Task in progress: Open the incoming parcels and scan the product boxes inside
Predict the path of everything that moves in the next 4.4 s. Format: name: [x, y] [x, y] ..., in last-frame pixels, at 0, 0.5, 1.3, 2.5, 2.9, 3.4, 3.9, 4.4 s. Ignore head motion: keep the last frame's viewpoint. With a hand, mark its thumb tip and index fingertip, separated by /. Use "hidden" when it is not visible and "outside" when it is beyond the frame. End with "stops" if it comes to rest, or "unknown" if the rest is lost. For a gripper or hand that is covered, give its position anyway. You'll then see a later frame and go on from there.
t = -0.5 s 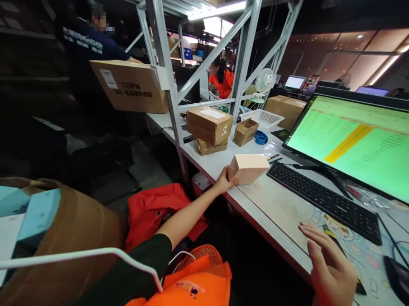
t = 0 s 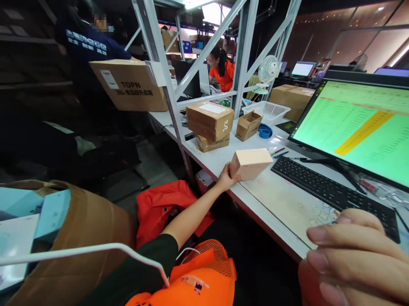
peach product box: [251, 164] [246, 164] [247, 165] [254, 168] [254, 169] [278, 174] [260, 169] [246, 164]
left hand: [242, 179]/[231, 163] [240, 174]/[231, 163] [234, 167]/[234, 165] [239, 172]/[236, 167] [239, 174]/[236, 168] [264, 191]/[251, 174] [251, 180]/[239, 166] [241, 178]/[231, 165]

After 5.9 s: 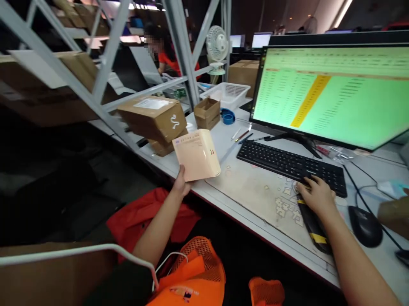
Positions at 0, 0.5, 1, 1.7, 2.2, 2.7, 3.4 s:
left hand: [184, 162]/[191, 163] [188, 167]/[201, 166] [203, 172]/[188, 162] [205, 172]/[189, 163] [205, 173]/[189, 163] [205, 173]/[189, 163] [193, 160]/[199, 164]
right hand: [299, 183]/[303, 179] [298, 182]/[302, 176] [301, 180]/[308, 170] [300, 180]/[305, 171] [298, 181]/[302, 175] [301, 181]/[305, 175] [306, 180]/[310, 174]

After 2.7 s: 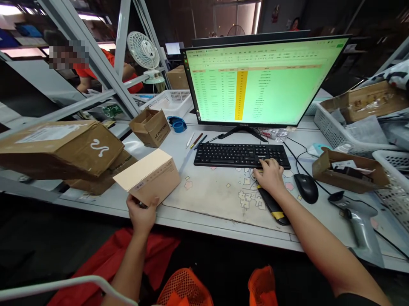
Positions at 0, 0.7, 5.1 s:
left hand: [159, 196]/[137, 192] [136, 188]/[149, 189] unknown

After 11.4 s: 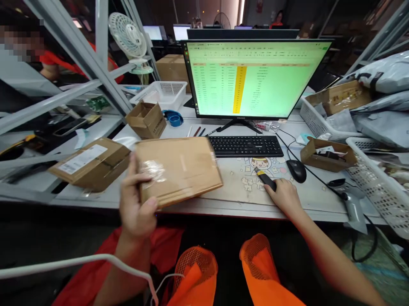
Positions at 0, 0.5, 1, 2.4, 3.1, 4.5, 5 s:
black and yellow utility knife: [267, 179] [294, 222] [273, 234] [220, 204] [254, 152] [313, 178] [288, 187]
taped cardboard parcel with white swirl logo: [178, 170] [244, 198] [243, 199] [183, 177] [177, 176] [211, 198] [213, 191]
left hand: [149, 204]/[144, 184] [257, 221]/[271, 214] [253, 232]/[258, 241] [161, 181]/[158, 168] [189, 199]/[190, 190] [187, 215]/[187, 201] [199, 177]/[206, 165]
right hand: [265, 185]/[272, 185] [306, 242]/[301, 217] [280, 251]/[279, 226] [220, 211]/[219, 195] [252, 162]/[254, 153] [305, 186]/[311, 177] [241, 189]/[244, 166]

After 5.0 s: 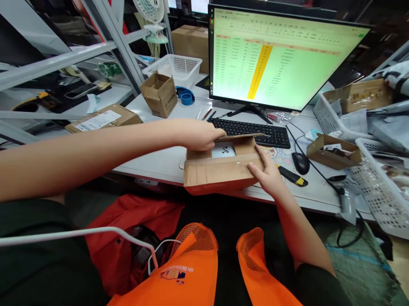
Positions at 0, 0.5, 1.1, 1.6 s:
taped cardboard parcel with white swirl logo: [222, 163] [223, 168] [223, 162] [203, 144]
left hand: [212, 148]/[218, 140] [206, 138]/[209, 133] [170, 177]/[170, 164] unknown
right hand: [249, 164]/[254, 146] [261, 206]/[260, 195] [268, 155]/[267, 154] [242, 171]/[237, 169]

